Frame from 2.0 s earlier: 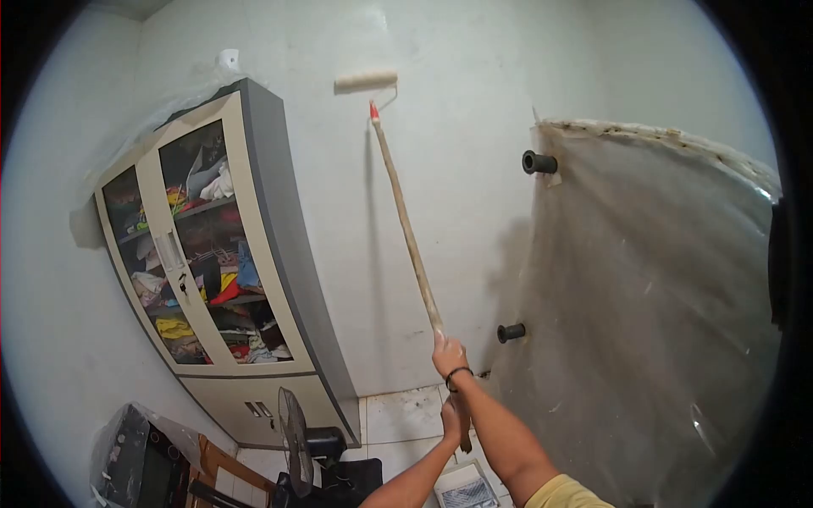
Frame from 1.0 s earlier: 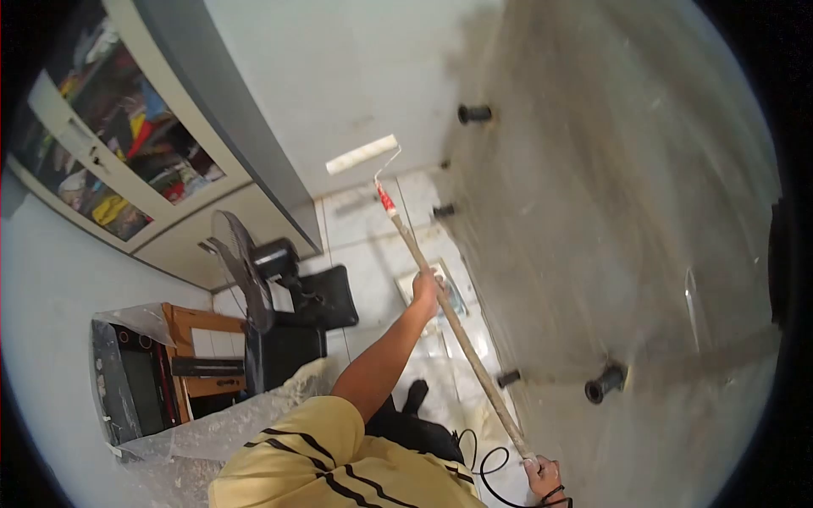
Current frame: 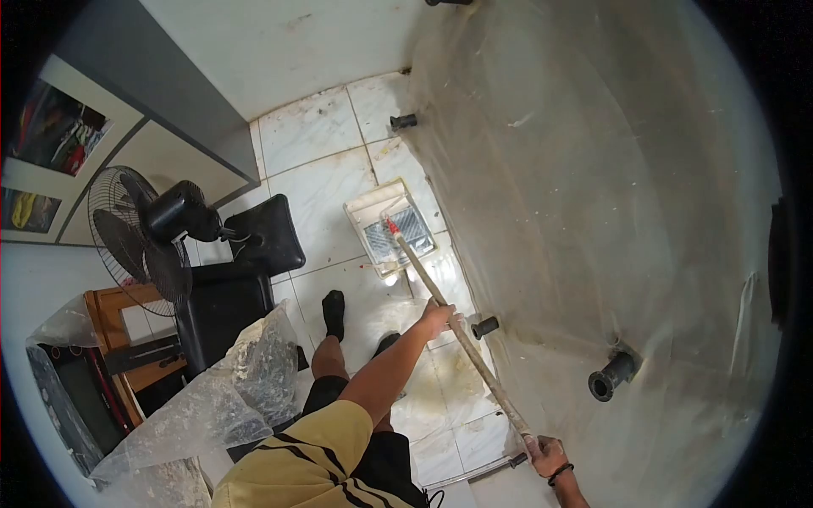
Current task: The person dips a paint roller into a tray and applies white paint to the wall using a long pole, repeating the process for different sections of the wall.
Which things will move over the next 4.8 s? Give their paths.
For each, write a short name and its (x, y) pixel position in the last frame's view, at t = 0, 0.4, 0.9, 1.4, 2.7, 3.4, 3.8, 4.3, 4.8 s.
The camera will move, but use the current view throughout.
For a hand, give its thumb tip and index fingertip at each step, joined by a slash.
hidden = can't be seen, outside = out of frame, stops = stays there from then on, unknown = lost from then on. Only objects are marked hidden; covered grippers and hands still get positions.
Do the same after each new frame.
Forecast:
paint roller on a long wooden pole: (447, 314) (455, 311) (472, 331) (463, 320) (474, 332) (459, 314) (486, 346) (470, 318) (475, 323)
left hand: (455, 307)/(447, 299) (461, 305)/(453, 297) (480, 326)/(473, 321) (463, 313)/(457, 306) (484, 328)/(481, 323) (462, 303)/(458, 298) (498, 341)/(492, 339) (479, 311)/(474, 307) (484, 318)/(480, 315)
right hand: (528, 440)/(536, 453) (537, 424)/(546, 438) (560, 443)/(569, 459) (548, 431)/(561, 446) (571, 446)/(583, 461) (551, 419)/(564, 438) (593, 453)/(596, 461) (574, 430)/(589, 443) (575, 434)/(589, 442)

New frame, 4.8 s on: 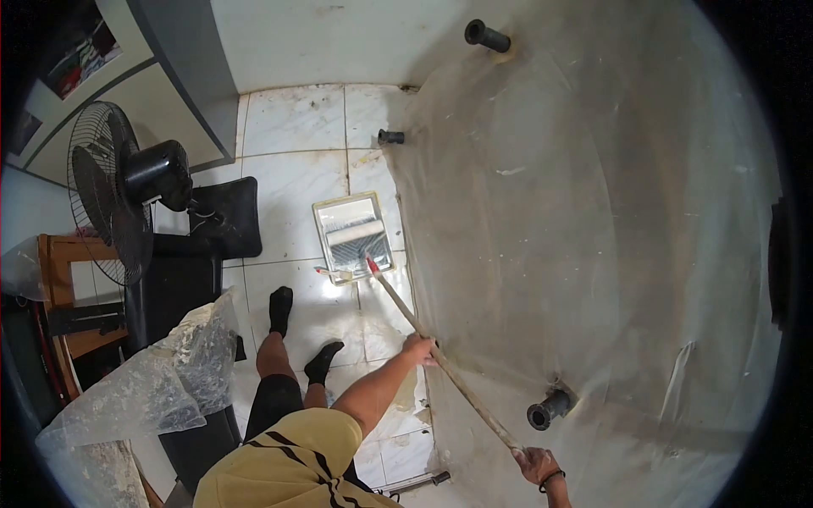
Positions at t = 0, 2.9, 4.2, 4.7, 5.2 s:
paint roller on a long wooden pole: (429, 345) hidden (379, 133) (383, 127) (415, 127)

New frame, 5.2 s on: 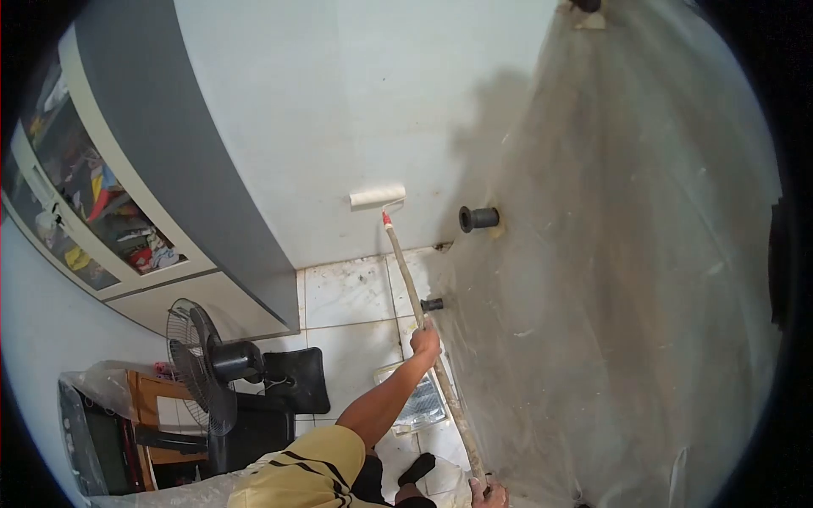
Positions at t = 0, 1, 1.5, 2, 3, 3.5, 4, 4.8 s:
paint roller on a long wooden pole: (426, 335) (401, 318) (411, 317) (428, 315) hidden hidden (400, 256) (383, 184)
left hand: (426, 317)/(433, 333) (404, 311)/(408, 324) unknown
right hand: (474, 485)/(482, 479) (434, 430)/(441, 434) unknown

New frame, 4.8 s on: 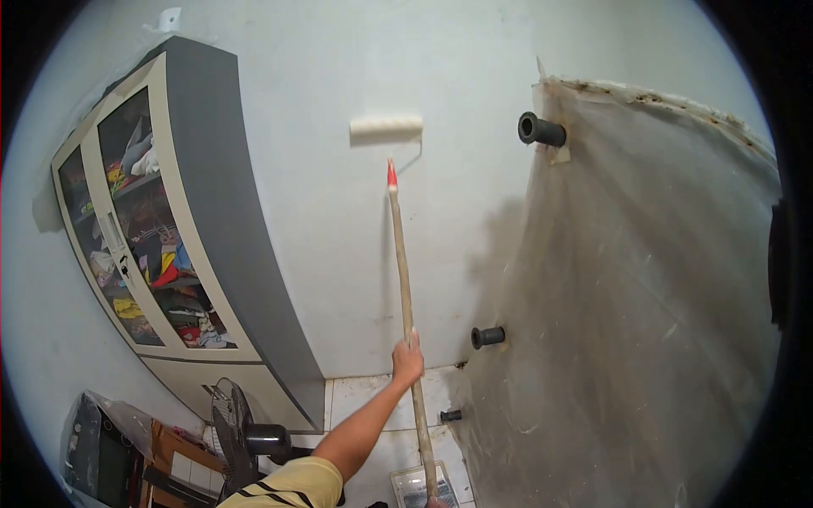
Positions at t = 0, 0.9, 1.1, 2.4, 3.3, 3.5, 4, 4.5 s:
paint roller on a long wooden pole: (408, 311) (414, 253) (398, 209) (394, 104) (424, 199) (417, 156) (387, 51) outside
left hand: (415, 330)/(417, 355) (425, 284)/(427, 302) (403, 271)/(411, 278) (437, 291)/(427, 315) (473, 405)/(465, 421) (467, 350)/(460, 371) (413, 200)/(429, 231) (426, 58)/(435, 76)
right hand: (428, 492)/(426, 492) (439, 466)/(445, 457) (420, 407)/(422, 412) (395, 116)/(407, 131) (425, 245)/(437, 254) (412, 164)/(422, 183) (386, 59)/(405, 59) (405, 11)/outside

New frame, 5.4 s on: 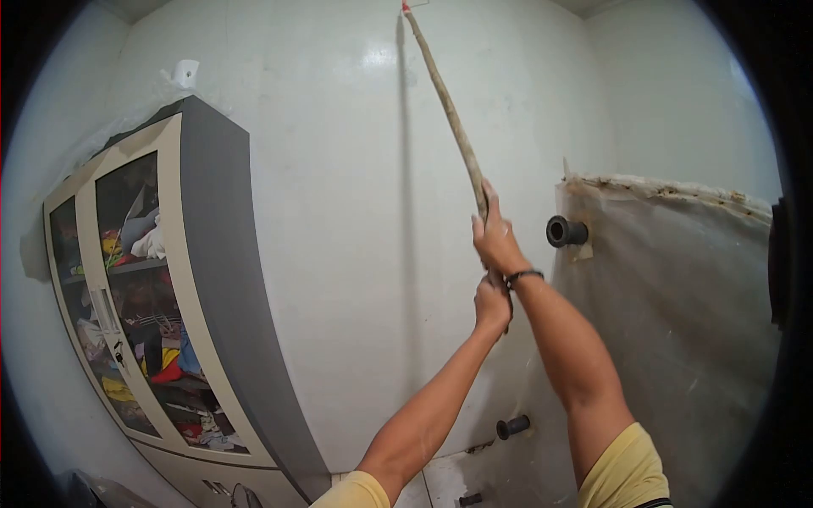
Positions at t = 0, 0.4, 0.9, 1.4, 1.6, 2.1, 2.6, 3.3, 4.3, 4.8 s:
paint roller on a long wooden pole: (469, 159) (469, 244) (492, 355) outside hidden hidden outside hidden hidden hidden
left hand: (493, 262)/(505, 290) (505, 429)/(507, 429) (440, 343)/(457, 336) outside outside outside outside unknown
right hand: (478, 218)/(490, 183) (491, 385)/(509, 350) outside unknown

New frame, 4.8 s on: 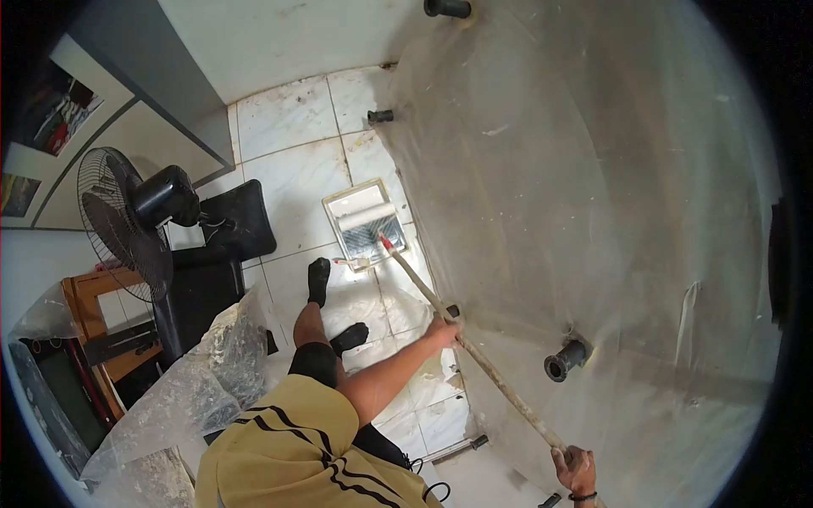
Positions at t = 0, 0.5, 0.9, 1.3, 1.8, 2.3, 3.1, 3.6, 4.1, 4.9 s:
paint roller on a long wooden pole: (462, 340) (457, 335) (463, 355) (451, 339) (472, 272) hidden hidden hidden outside hidden
left hand: (460, 324)/(455, 319) (447, 309)/(446, 308) (459, 336)/(457, 334) (444, 318)/(445, 321) unknown
right hand: (556, 454)/(567, 464) (538, 435)/(549, 444) (554, 460)/(566, 470) (533, 456)/(543, 464) unknown

